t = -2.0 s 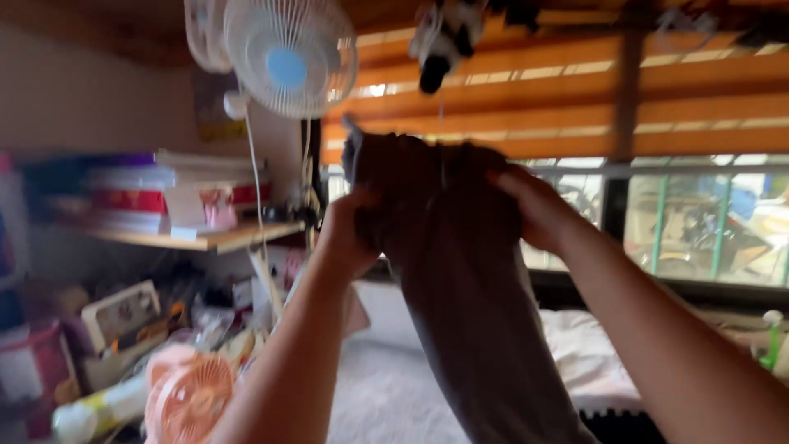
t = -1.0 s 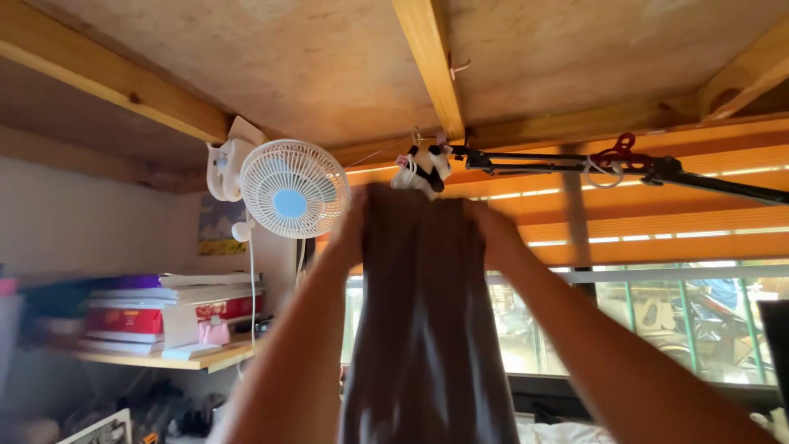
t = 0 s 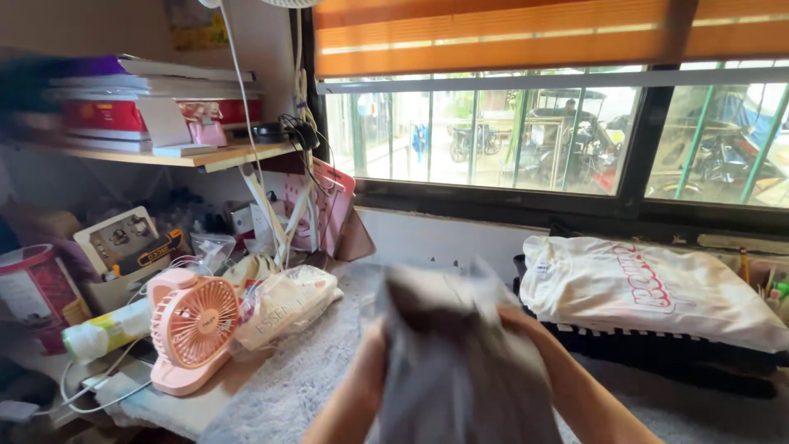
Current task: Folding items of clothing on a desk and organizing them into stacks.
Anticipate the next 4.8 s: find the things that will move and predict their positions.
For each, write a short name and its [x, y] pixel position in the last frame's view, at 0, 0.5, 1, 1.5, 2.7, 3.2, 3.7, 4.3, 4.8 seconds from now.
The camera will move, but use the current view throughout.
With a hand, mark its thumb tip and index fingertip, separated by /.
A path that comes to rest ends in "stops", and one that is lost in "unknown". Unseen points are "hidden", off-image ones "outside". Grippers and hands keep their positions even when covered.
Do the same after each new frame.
gray polo shirt: [459, 364] [440, 362] [447, 352] [468, 354] [441, 417] [468, 401] [623, 441] outside outside
left hand: [384, 281]/[410, 279] [381, 327]/[398, 321] [406, 317]/[397, 315] [441, 329]/[446, 331] [426, 433]/[380, 375] [418, 342]/[424, 351] [511, 427]/[492, 402] [626, 431]/[586, 379] [625, 435]/[586, 385]
right hand: [494, 291]/[463, 302] [479, 341]/[462, 349] [485, 324]/[469, 327] [516, 321]/[492, 313] [484, 411]/[502, 390] [535, 412]/[531, 391] [737, 395]/[761, 376] [659, 438]/[686, 410] outside/[683, 415]

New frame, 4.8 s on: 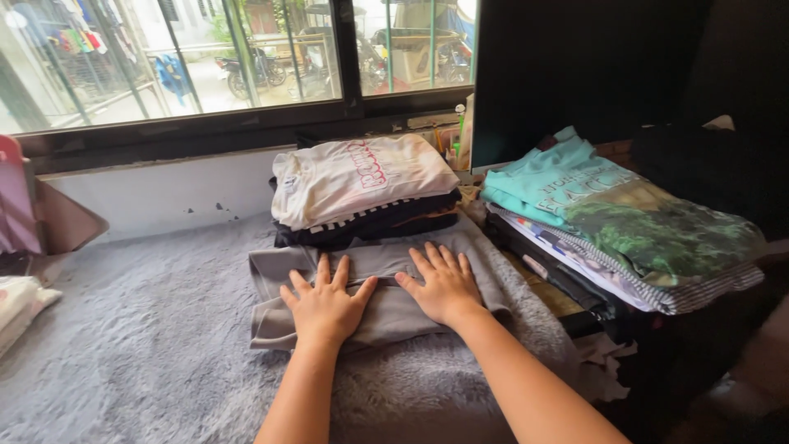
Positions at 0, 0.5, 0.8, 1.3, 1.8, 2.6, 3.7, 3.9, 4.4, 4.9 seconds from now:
gray polo shirt: [380, 296] [382, 300] [385, 286] [345, 135] [334, 165] hidden hidden hidden hidden hidden
left hand: [375, 281]/[343, 256] [287, 279]/[276, 305] [310, 283]/[312, 286] [259, 132]/[259, 128] [260, 174]/[264, 185] unknown
right hand: [399, 277]/[416, 246] [455, 272]/[475, 261] [464, 269]/[480, 243] [439, 124]/[445, 107] [417, 154]/[428, 140] outside outside outside outside unknown

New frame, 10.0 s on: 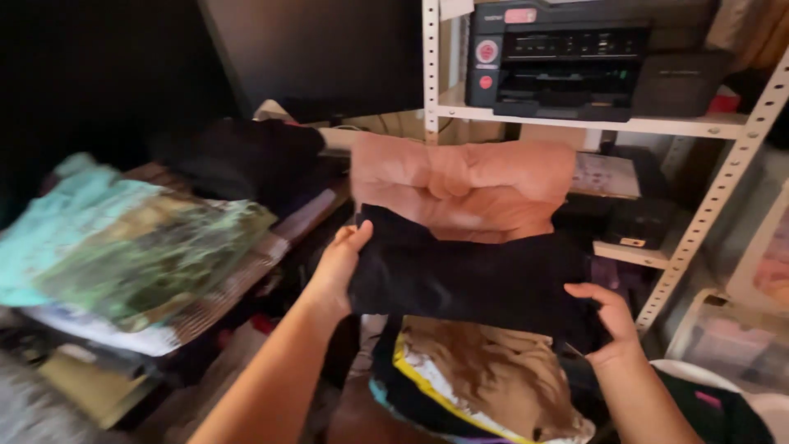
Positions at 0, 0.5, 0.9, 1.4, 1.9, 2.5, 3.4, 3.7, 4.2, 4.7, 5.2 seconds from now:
black shorts: [475, 281] [474, 354] [441, 434] hidden hidden hidden hidden hidden hidden hidden hidden
left hand: [368, 226]/[373, 234] [389, 327]/[363, 304] [15, 285]/outside unknown
right hand: [571, 291]/[559, 289] [516, 357]/[534, 327] [104, 280]/[111, 170] unknown

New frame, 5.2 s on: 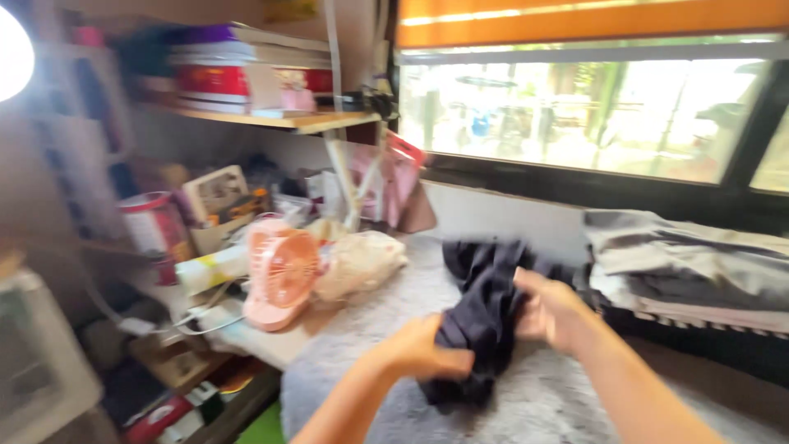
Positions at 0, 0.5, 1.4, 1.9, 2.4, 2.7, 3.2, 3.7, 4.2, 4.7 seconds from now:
dark navy polo shirt: [483, 314] [500, 297] [504, 310] [510, 310] [588, 329] [571, 340] [579, 317] [507, 326] [554, 350] [535, 318]
left hand: [463, 360]/[447, 317] [498, 356]/[495, 330] [487, 355]/[475, 333] [479, 336]/[469, 335] [500, 228]/[497, 221] [552, 216]/[543, 204] [545, 348]/[547, 342] [491, 285]/[488, 279] [532, 294]/[520, 279] [487, 203]/[486, 215]
right hand: [518, 273]/[508, 281] [506, 349]/[508, 325] [546, 322]/[541, 322] [544, 321]/[542, 318] [681, 270]/[689, 249] [604, 267]/[588, 275] [761, 202]/[718, 203] [542, 276]/[531, 258] [558, 230]/[546, 237] [604, 273]/[598, 263]

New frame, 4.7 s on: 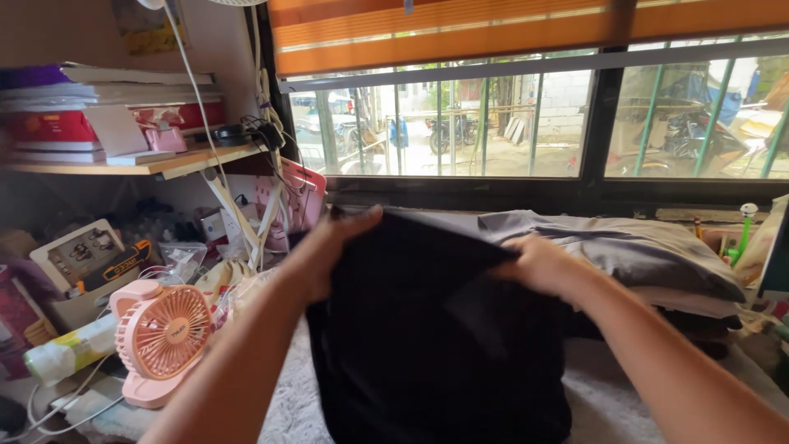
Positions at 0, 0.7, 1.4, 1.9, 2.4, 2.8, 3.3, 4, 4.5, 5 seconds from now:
dark navy polo shirt: [438, 333] [453, 345] [453, 320] [447, 344] [396, 325] [397, 308] [483, 362] [481, 338] [452, 328] [436, 347]
left hand: [377, 227]/[380, 237] [443, 292]/[439, 266] [426, 318]/[426, 301] [389, 310]/[400, 299] [283, 116]/[316, 131] [225, 120]/[254, 129] [454, 278]/[444, 295] [447, 218]/[464, 231] [450, 169]/[466, 173] [353, 244]/[360, 251]
right hand: [498, 275]/[494, 265] [448, 236]/[439, 255] [488, 200]/[468, 218] [496, 219]/[501, 205] [474, 363]/[461, 332] [537, 281]/[533, 284] [558, 251]/[559, 234] [573, 293]/[568, 266] [463, 302]/[447, 293] [523, 216]/[516, 207]

